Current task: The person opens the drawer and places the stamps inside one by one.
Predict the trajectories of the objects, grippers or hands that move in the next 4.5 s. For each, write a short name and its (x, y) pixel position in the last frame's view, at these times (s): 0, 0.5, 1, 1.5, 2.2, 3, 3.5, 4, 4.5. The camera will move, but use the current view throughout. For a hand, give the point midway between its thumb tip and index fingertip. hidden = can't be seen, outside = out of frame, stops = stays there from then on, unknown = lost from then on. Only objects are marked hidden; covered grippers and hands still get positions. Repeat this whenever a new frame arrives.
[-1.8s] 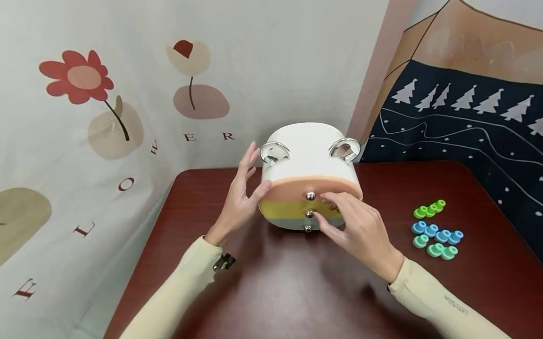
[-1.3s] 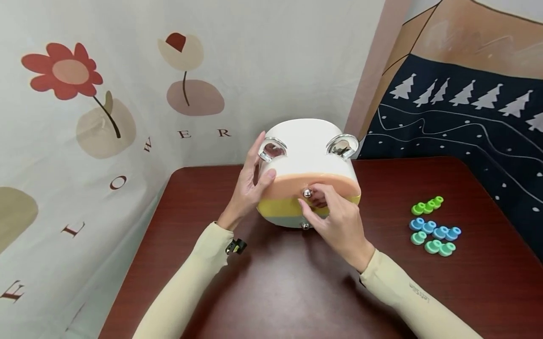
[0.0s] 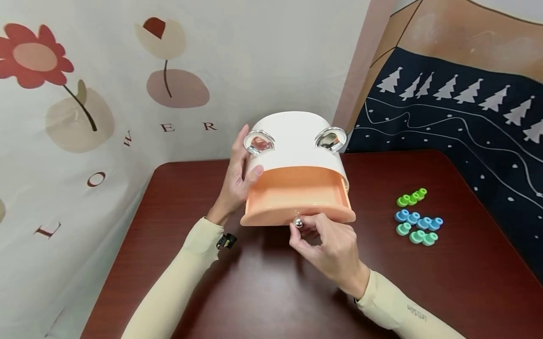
mint green stamp: (404, 229) (404, 229) (404, 229) (404, 229) (404, 229) (399, 230) (388, 226) (373, 198) (311, 187)
right hand: (292, 225) (290, 236) (333, 247) (376, 221) (401, 230) (398, 231) (391, 227) (380, 200) (314, 190)

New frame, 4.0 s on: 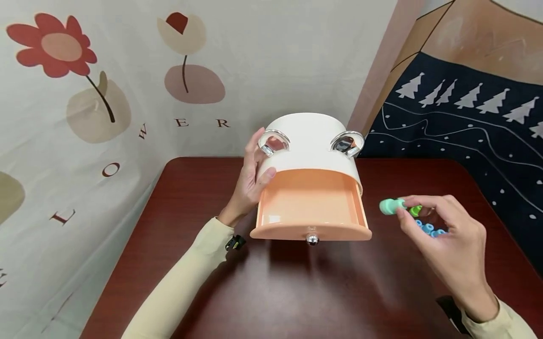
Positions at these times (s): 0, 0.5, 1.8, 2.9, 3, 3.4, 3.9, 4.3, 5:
mint green stamp: (391, 206) (327, 190) (282, 199) stops
right hand: (395, 208) (328, 194) (279, 198) (378, 196) (385, 201) (407, 217) (423, 240) (430, 246) (429, 251)

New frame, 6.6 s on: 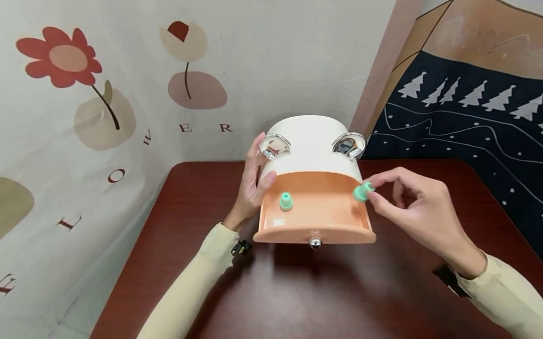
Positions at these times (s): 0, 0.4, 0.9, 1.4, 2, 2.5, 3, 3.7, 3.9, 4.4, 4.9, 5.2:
mint green stamp: (362, 192) (333, 194) (312, 196) stops
right hand: (363, 195) (332, 196) (309, 199) (302, 202) (326, 193) (358, 195) (388, 203) (414, 220) (417, 225) (441, 246) (455, 256) (456, 258)

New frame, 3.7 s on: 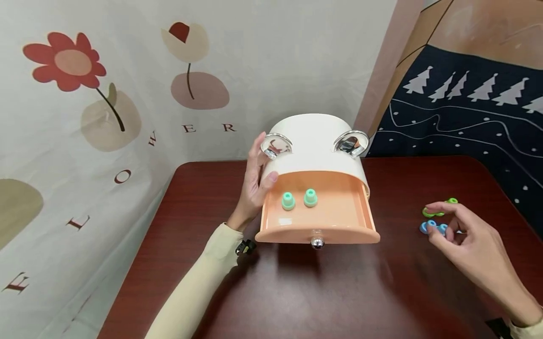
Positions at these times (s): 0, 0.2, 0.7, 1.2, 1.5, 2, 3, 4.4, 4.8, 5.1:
mint green stamp: hidden hidden (463, 255) (460, 257) (461, 256) (459, 252) (394, 195) (334, 195) (327, 193) (327, 193)
right hand: (420, 218) (424, 224) (449, 245) (464, 255) (465, 257) (461, 251) (395, 193) (332, 197) (348, 191) (362, 203)

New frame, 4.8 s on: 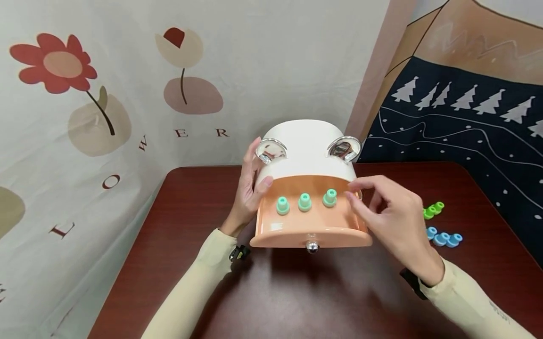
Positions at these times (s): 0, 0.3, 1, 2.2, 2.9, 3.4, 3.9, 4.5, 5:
peach drawer: (311, 218) (311, 218) (311, 218) (308, 205) (308, 190) stops
yellow drawer: hidden hidden hidden hidden (297, 211) (297, 211) (304, 211) (306, 218) (308, 231)
right hand: (342, 195) (356, 207) (327, 254) (305, 227) (302, 206) (298, 217) (298, 217) (298, 232) (302, 258)

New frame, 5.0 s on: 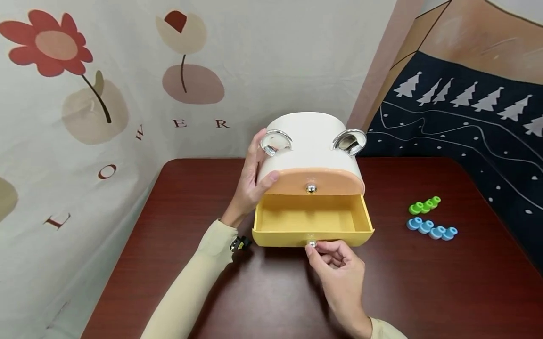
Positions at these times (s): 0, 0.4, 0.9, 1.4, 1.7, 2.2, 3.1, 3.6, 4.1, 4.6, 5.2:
blue stamp: (414, 223) (414, 223) (414, 223) (414, 223) (414, 223) (414, 223) (414, 223) (410, 224) (403, 218) (390, 204) (324, 216)
right hand: (305, 250) (304, 264) (307, 270) (369, 265) (386, 244) (392, 220) (410, 219) (406, 222) (403, 215) (394, 203) (326, 216)

